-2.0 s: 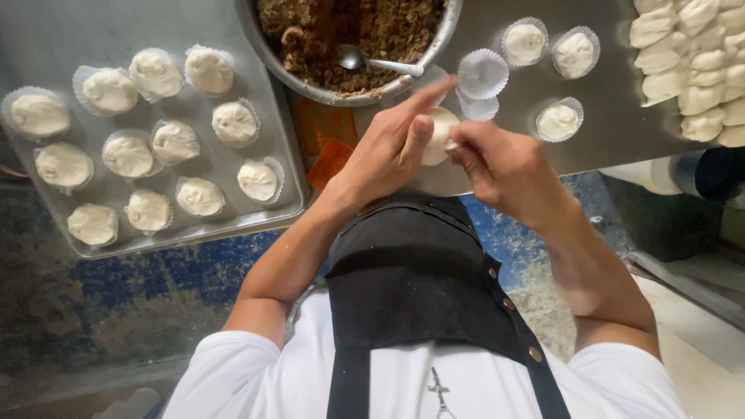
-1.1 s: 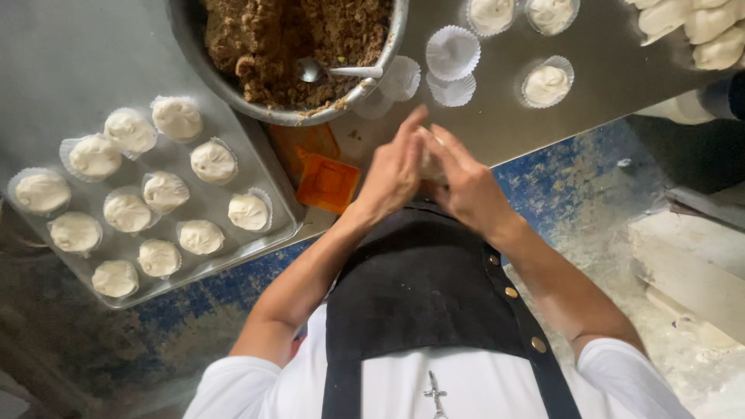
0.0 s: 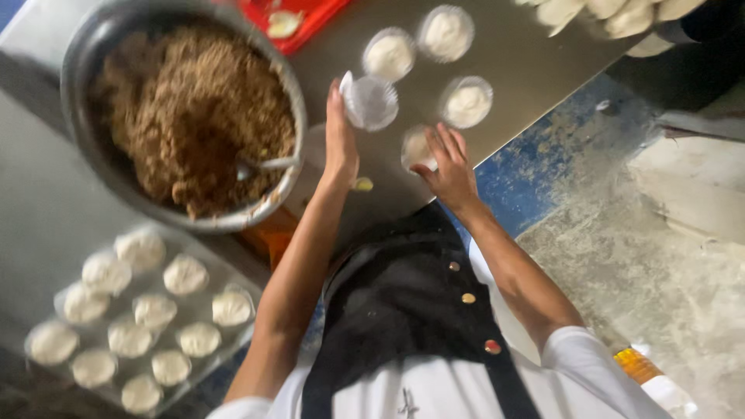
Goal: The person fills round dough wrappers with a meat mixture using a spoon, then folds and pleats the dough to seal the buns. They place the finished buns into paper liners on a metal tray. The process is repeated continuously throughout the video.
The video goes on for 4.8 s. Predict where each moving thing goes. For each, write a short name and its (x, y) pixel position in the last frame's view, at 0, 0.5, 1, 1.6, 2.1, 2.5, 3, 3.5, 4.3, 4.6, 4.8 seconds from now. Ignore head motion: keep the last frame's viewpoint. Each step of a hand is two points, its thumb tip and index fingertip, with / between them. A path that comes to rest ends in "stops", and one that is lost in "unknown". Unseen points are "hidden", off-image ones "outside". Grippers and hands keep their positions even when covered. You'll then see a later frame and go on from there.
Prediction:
white dough bun: hidden (576, 8) (565, 19) (359, 174) (235, 263) (233, 282) (246, 257) (231, 210) (221, 213) (219, 193) (184, 164)
metal spoon: (263, 165) (263, 165) (263, 165) (263, 165) (263, 165) (263, 165) (213, 117) (224, 90) (222, 171) (187, 173) (181, 183)
white paper liner: (417, 156) (361, 154) stops
left hand: (333, 96)/(334, 81) (357, 135)/(345, 118) (368, 143)/(357, 123) (281, 117)/(341, 63) (144, 239)/(177, 149) (242, 306)/(253, 262) (223, 253)/(234, 235) (224, 209)/(225, 200) (207, 213)/(214, 203) (190, 198)/(199, 178) (157, 173)/(163, 149)
right hand: (413, 166)/(429, 129) (570, 21)/outside (564, 22)/(581, 8) (380, 191)/(367, 122) (190, 297)/(137, 196) (248, 267)/(246, 268) (218, 115)/(229, 110) (228, 92)/(241, 95) (234, 163)/(238, 163) (226, 168)/(214, 160) (234, 178)/(203, 168)

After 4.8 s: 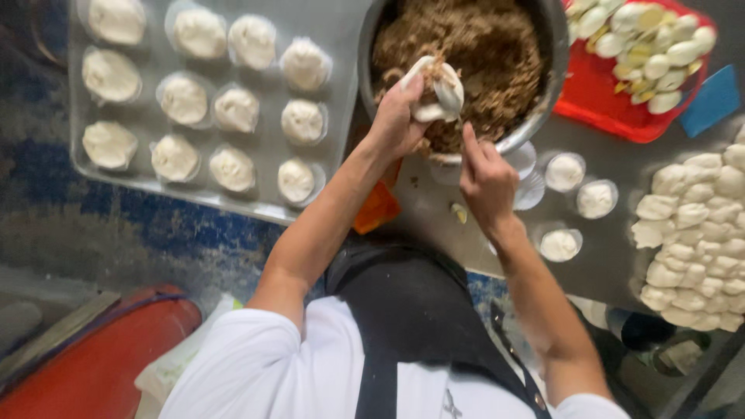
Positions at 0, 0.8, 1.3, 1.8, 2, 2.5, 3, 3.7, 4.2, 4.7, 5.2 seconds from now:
white dough bun: (434, 90) (435, 100) (432, 162) (461, 160) (469, 158) (492, 187) (486, 196) (481, 188) (506, 185) (506, 212) (511, 186)
metal spoon: (458, 114) (492, 107) (497, 101) stops
boiled egg wedge: (459, 212) (459, 212) (459, 212) (460, 161) (459, 153) (479, 181) hidden hidden hidden hidden hidden
left hand: (417, 71)/(436, 64) (436, 88)/(439, 71) (438, 162)/(441, 139) (458, 156)/(467, 140) (469, 159)/(476, 132) (487, 194)/(507, 164) (485, 195)/(509, 184) (480, 176)/(494, 132) (499, 170)/(521, 158) (495, 252)/(528, 181) (511, 194)/(529, 153)
right hand: (468, 148)/(468, 120) (501, 137)/(507, 112) (473, 199)/(485, 187) (457, 182)/(477, 164) (502, 194)/(523, 177) (507, 206)/(515, 182) (498, 199)/(505, 190) (492, 200)/(504, 196) (493, 195)/(519, 177) (513, 223)/(538, 217) (524, 201)/(537, 195)

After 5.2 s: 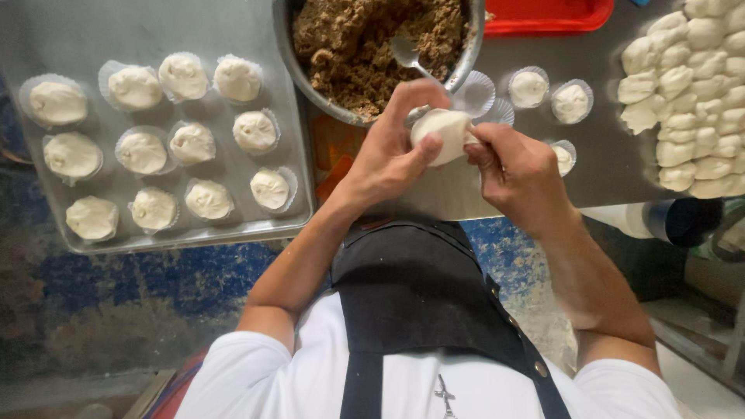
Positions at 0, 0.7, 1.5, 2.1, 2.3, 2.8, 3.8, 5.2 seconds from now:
white dough bun: (442, 135) (443, 152) (489, 137) (459, 157) (522, 142) (536, 129) stops
white dough bun: (641, 115) (641, 115) (641, 115) (641, 115) (641, 115) (649, 118) (440, 141) (328, 134)
metal spoon: (420, 69) (420, 69) (420, 69) (420, 69) (420, 69) (420, 69) hidden (360, 98)
white paper liner: (473, 93) (473, 93) (473, 93) (467, 141) (528, 139) (535, 131) stops
left hand: (432, 139)/(447, 99) (435, 128)/(453, 126) (448, 152)/(449, 144) (447, 108)/(471, 116) (466, 92)/(467, 91) (483, 123)/(474, 100) (400, 62)/(474, 27) (322, 131)/(327, 120)
right hand: (466, 145)/(473, 134) (445, 163)/(467, 141) (485, 147)/(502, 118) (471, 160)/(472, 132) (527, 147)/(565, 118) (634, 120)/(672, 105) (570, 107)/(565, 21) (379, 108)/(381, 112)

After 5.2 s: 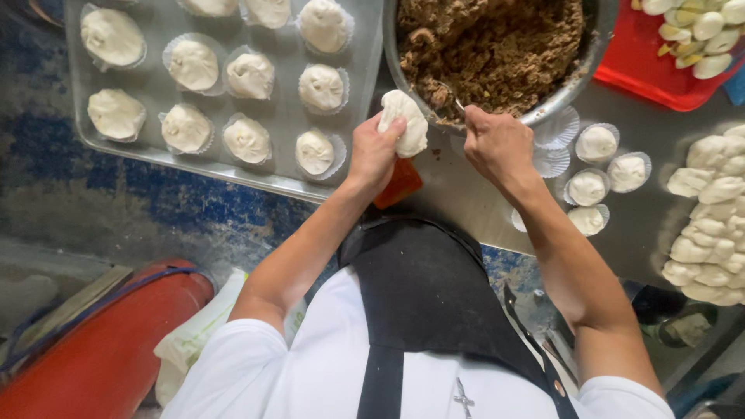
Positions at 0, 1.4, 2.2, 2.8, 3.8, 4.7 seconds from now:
white dough bun: (404, 122) (411, 133) (445, 101) (463, 102) (504, 123) (481, 208)
metal spoon: (459, 105) (461, 110) (485, 121) (499, 91) (493, 78) (493, 78)
boiled egg wedge: hidden hidden hidden hidden (699, 57) (502, 212)
left hand: (403, 118)/(410, 108) (403, 115)/(411, 109) (448, 97)/(447, 76) (459, 88)/(464, 75) (501, 110)/(503, 98) (492, 201)/(491, 195)
right hand: (471, 121)/(470, 125) (491, 126)/(480, 114) (497, 165)/(505, 133) (575, 126)/(594, 92) (677, 70)/(714, 49) (502, 213)/(516, 200)

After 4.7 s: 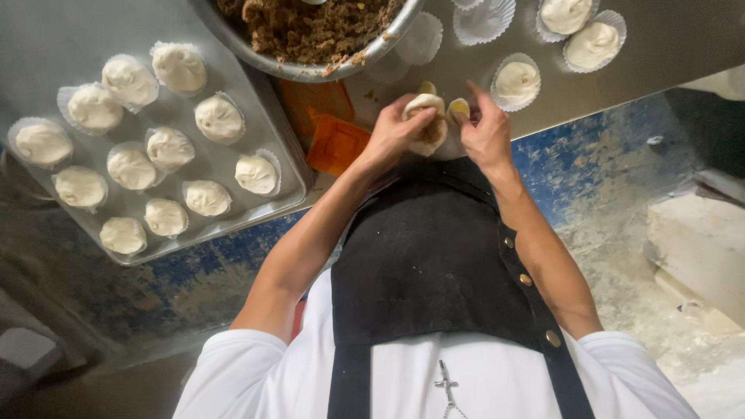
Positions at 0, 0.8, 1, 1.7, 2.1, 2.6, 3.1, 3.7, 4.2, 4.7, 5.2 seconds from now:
white dough bun: (425, 123) (421, 98) (418, 96) (409, 112) (417, 119) (416, 132) (413, 98) (405, 103) (385, 141) (396, 100) (407, 119)
boiled egg wedge: (459, 111) (422, 98) (420, 103) (408, 115) hidden hidden hidden hidden hidden hidden hidden
left hand: (429, 110)/(433, 103) (420, 98)/(425, 70) (422, 110)/(419, 68) (399, 115)/(414, 78) (417, 113)/(434, 80) (414, 134)/(424, 75) (354, 73)/(408, 54) (367, 127)/(361, 37) (347, 156)/(399, 91) (323, 67)/(402, 52) (378, 107)/(418, 80)
right hand: (459, 111)/(466, 89) (455, 127)/(464, 101) (437, 130)/(449, 109) (431, 126)/(443, 97) (428, 124)/(443, 106) (418, 131)/(425, 111) (421, 113)/(448, 87) (403, 111)/(424, 80) (408, 145)/(419, 123) (424, 100)/(437, 86) (418, 128)/(426, 110)

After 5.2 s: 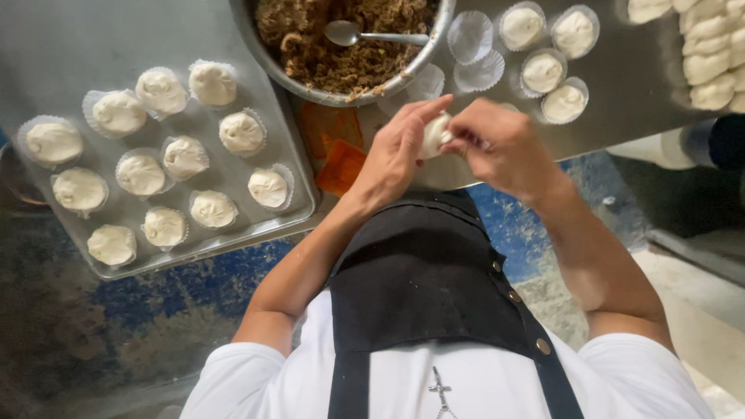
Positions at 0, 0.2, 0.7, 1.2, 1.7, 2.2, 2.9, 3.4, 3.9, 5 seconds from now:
white dough bun: (434, 135) (428, 147) (481, 68) (588, 69) (599, 95) stops
white dough bun: (648, 8) hidden hidden hidden (671, 19) (612, 56) (361, 133) (339, 177) (277, 142) (263, 56)
metal spoon: (374, 36) (374, 36) (374, 36) (374, 36) (374, 36) (374, 36) (374, 36) (353, 45) (355, 62) (341, 62)
white paper liner: (478, 71) (478, 71) (478, 71) (590, 68) (597, 98) stops
left hand: (414, 120)/(443, 104) (413, 125)/(438, 123) (449, 124)/(453, 117) (482, 135)/(485, 150) (501, 116)/(502, 128) (483, 59)/(513, 67) (318, 62)/(391, 13) (368, 184)/(374, 173) (309, 139)/(307, 127) (268, 50)/(280, 35)
right hand: (442, 145)/(450, 130) (444, 157)/(448, 135) (478, 86)/(484, 54) (571, 84)/(615, 50) (644, 46)/(677, 23) (591, 82)/(601, 65) (399, 126)/(425, 50) (371, 53)/(375, 47) (378, 61)/(372, 73) (387, 84)/(369, 65)

